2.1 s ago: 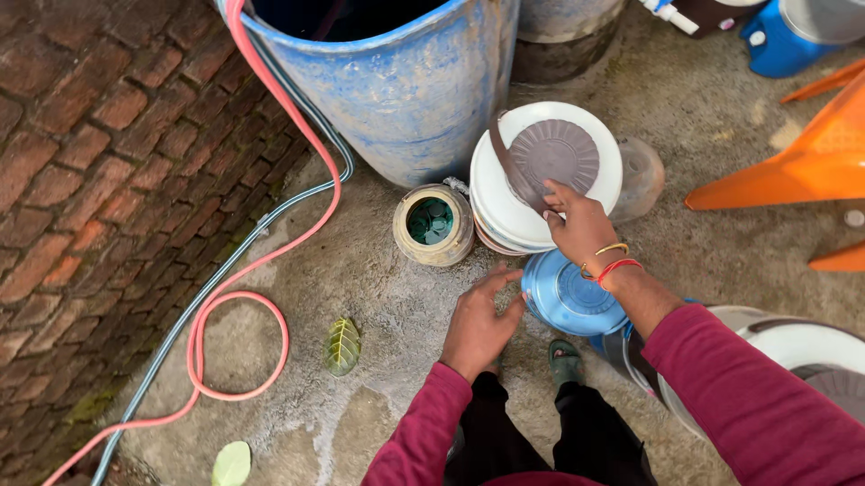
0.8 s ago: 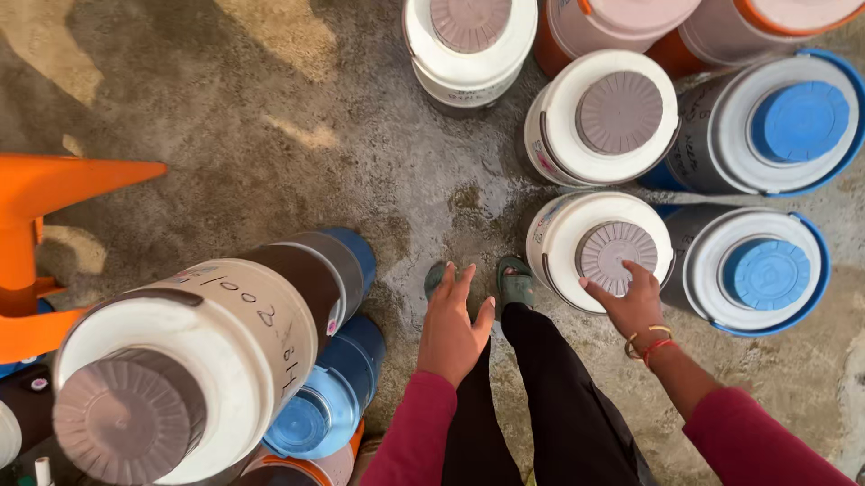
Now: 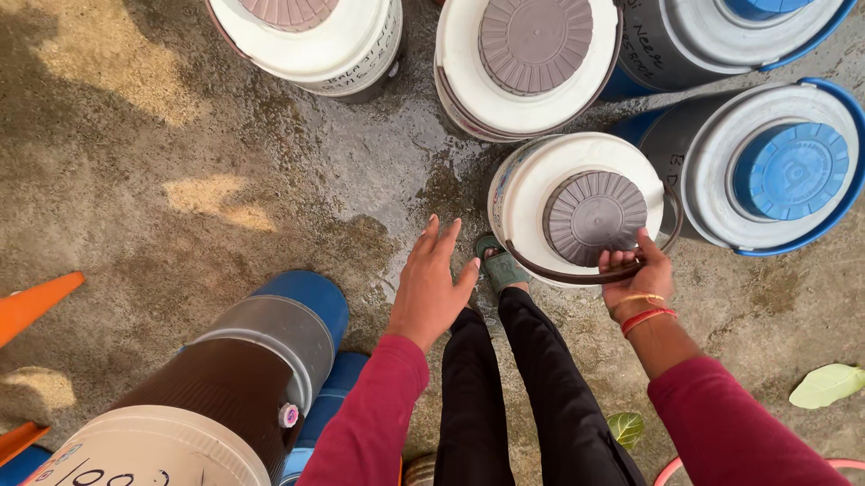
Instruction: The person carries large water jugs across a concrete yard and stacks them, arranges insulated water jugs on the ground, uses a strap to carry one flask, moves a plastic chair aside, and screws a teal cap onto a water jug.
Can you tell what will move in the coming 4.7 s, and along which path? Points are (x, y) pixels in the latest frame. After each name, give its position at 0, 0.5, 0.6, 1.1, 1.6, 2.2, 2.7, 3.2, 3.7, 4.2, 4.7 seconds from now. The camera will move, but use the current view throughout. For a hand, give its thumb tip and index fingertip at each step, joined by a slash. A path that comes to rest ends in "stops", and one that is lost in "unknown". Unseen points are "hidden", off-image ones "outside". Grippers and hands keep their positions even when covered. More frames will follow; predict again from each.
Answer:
white jug with brown lid and handwriting: (577, 209) (559, 222) (548, 235) (468, 327) (482, 430) outside outside outside outside outside outside
left hand: (477, 261)/(456, 217) (478, 283)/(455, 234) (478, 296)/(453, 245) (556, 419)/(541, 362) outside outside outside outside outside outside outside
right hand: (641, 225)/(637, 249) (571, 233)/(606, 248) (563, 261)/(606, 266) (515, 420)/(513, 385) (602, 468)/(554, 421) outside outside outside outside outside/(437, 442) (572, 377)/(541, 290)

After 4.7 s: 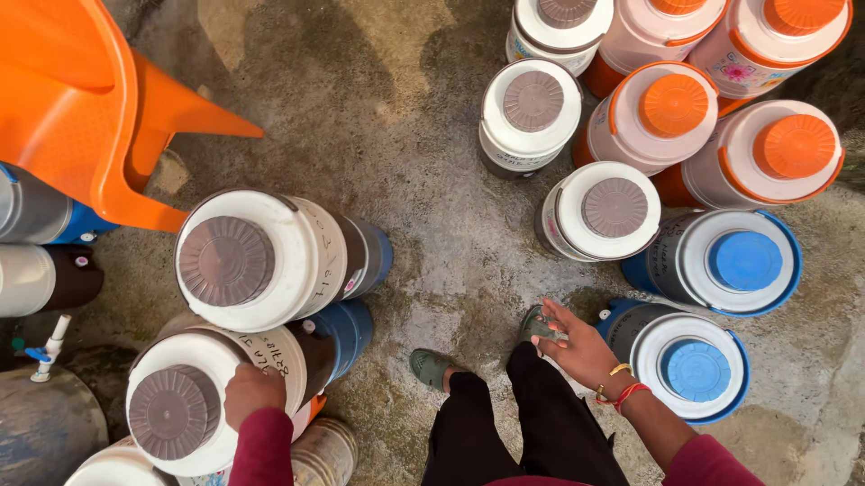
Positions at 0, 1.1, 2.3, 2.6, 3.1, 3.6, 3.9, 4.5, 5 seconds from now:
white jug with brown lid and pink flower print: (601, 212) (601, 212) (605, 223) (579, 239) (504, 252) (477, 261) (474, 281) (449, 345) (415, 391)
left hand: (272, 364)/(258, 370) (559, 240)/(581, 216) (515, 251)/(539, 224) (508, 265)/(521, 230) (512, 287)/(496, 260) (484, 280)/(476, 280) (480, 300)/(469, 299) (426, 400)/(402, 401) (380, 435)/(379, 432)
right hand: (536, 341)/(547, 298) (572, 281)/(596, 232) (594, 264)/(611, 269) (574, 259)/(588, 259) (504, 255)/(515, 265) (478, 273)/(470, 260) (497, 269)/(488, 236) (459, 374)/(457, 359) (413, 427)/(405, 416)

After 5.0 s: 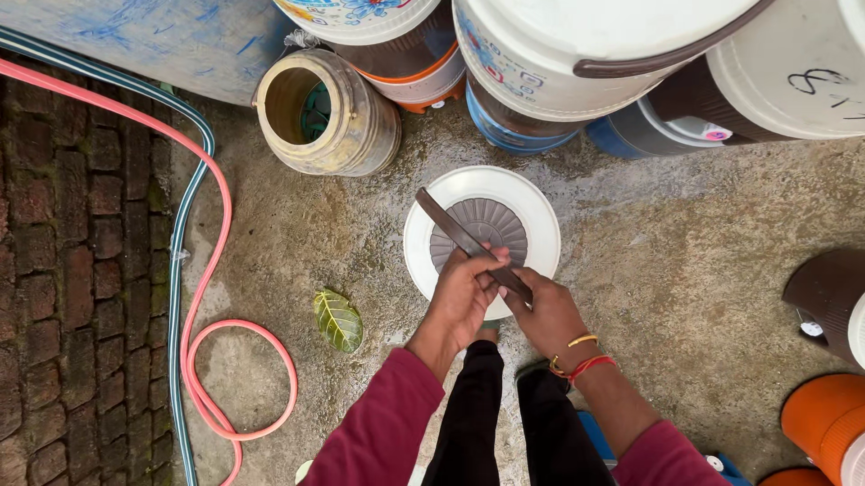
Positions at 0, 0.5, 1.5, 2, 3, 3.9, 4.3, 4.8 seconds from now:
white jug with brown lid and pink flower print: (482, 242) (424, 198) (407, 189) (410, 173) stops
white jug with brown lid and pink flower print: (831, 304) (831, 304) (831, 304) (831, 304) (831, 304) (831, 304) (861, 340) (844, 337)
left hand: (493, 257)/(485, 246) (431, 201)/(427, 200) (462, 145)/(456, 159) (501, 245)/(502, 246) outside outside outside/(858, 310) outside
right hand: (504, 294)/(509, 274) (500, 279)/(503, 253) (511, 299)/(521, 277) (599, 373)/(617, 356) outside outside outside outside

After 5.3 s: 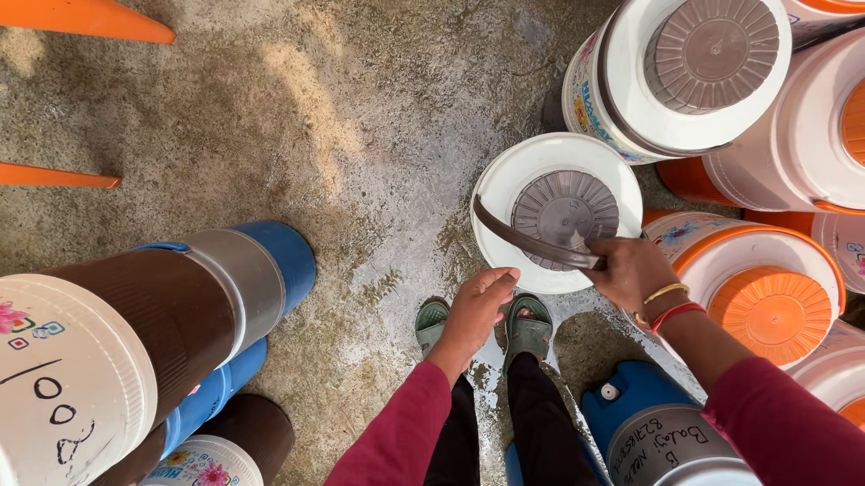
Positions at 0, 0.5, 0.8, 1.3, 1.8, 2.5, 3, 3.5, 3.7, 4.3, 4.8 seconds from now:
white jug with brown lid and pink flower print: (557, 212) (549, 220) (527, 258) (434, 342) (332, 423) (253, 466) (259, 448) (275, 428) stops
left hand: (511, 273)/(514, 271) (500, 274)/(500, 263) (506, 311)/(508, 298) (428, 384)/(443, 371) (319, 467)/(327, 441) (234, 481)/(244, 467) (236, 475)/(237, 460) outside outside (413, 402)/(404, 377) (515, 330)/(499, 301)
right hand: (582, 266)/(594, 260) (557, 281)/(585, 273) (537, 314)/(568, 305) (492, 383)/(499, 366) (391, 432)/(380, 408) (346, 457)/(328, 431) (379, 428)/(363, 404) (368, 438)/(354, 412) (374, 440)/(359, 413) (437, 390)/(432, 350) (592, 332)/(607, 298)

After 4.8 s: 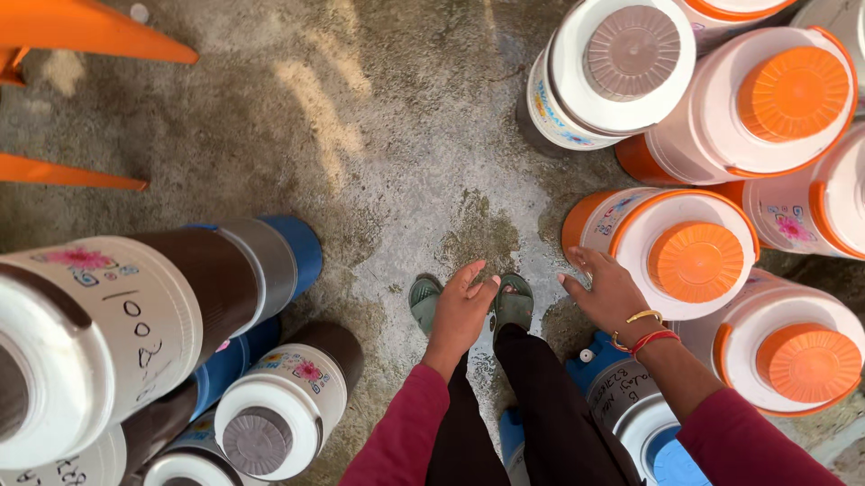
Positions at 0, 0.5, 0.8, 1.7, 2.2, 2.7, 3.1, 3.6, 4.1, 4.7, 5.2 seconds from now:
pale pink jug with orange lid: (672, 251) (672, 251) (672, 251) (639, 256) (641, 258) (628, 261) (555, 322) (350, 437) outside outside outside
left hand: (496, 278)/(483, 259) (562, 267)/(549, 248) (621, 242)/(603, 220) (669, 228)/(621, 188) (674, 249)/(657, 245) (637, 284)/(621, 273) (559, 343)/(547, 337) outside outside outside outside
right hand: (562, 280)/(574, 253) (596, 321)/(616, 306) (591, 308)/(639, 307) (567, 297)/(623, 276) (566, 270)/(617, 276) (594, 239)/(575, 250) (535, 295)/(523, 294) (345, 445)/(330, 435) outside outside outside

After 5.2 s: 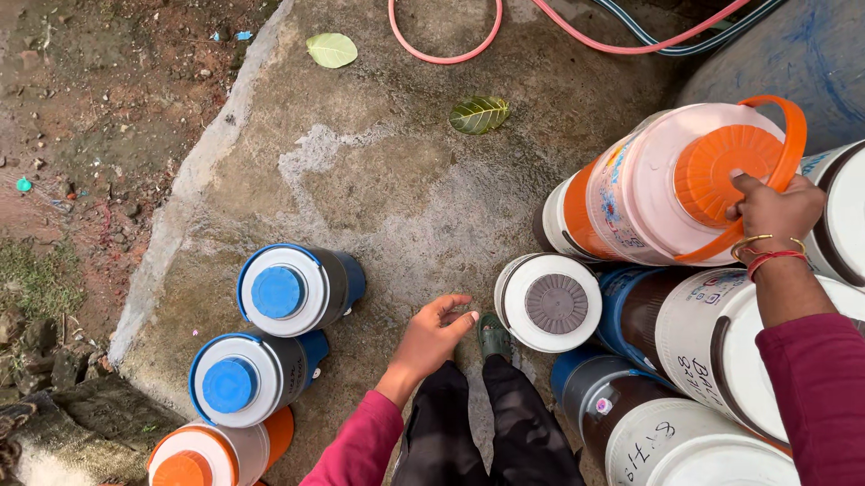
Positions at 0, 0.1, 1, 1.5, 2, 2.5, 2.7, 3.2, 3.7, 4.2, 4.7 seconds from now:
pale pink jug with orange lid: (683, 186) (682, 184) (610, 194) hidden hidden hidden hidden hidden hidden (703, 178) (703, 178)
grey jug with blue lid: (295, 288) (295, 288) (295, 288) (295, 288) (299, 283) (313, 279) (312, 280) (320, 294) (348, 316) (449, 334) (622, 340)
left hand: (473, 316)/(468, 300) (475, 316)/(468, 300) (374, 352)/(372, 342) (289, 373)/(299, 365) (296, 334)/(305, 329) (289, 330)/(300, 326) (288, 331)/(298, 326) (279, 351)/(286, 342) (280, 370)/(285, 352) (395, 391)/(396, 347) (463, 426)/(465, 378)
right hand: (733, 165)/(749, 163) (740, 159)/(746, 159) (606, 209)/(631, 190) (353, 316)/(367, 281) (283, 295)/(286, 238) (304, 278)/(314, 247) (316, 297)/(320, 286) (315, 325)/(326, 308) (339, 345)/(361, 339) (450, 373)/(478, 396) (623, 373)/(653, 394)

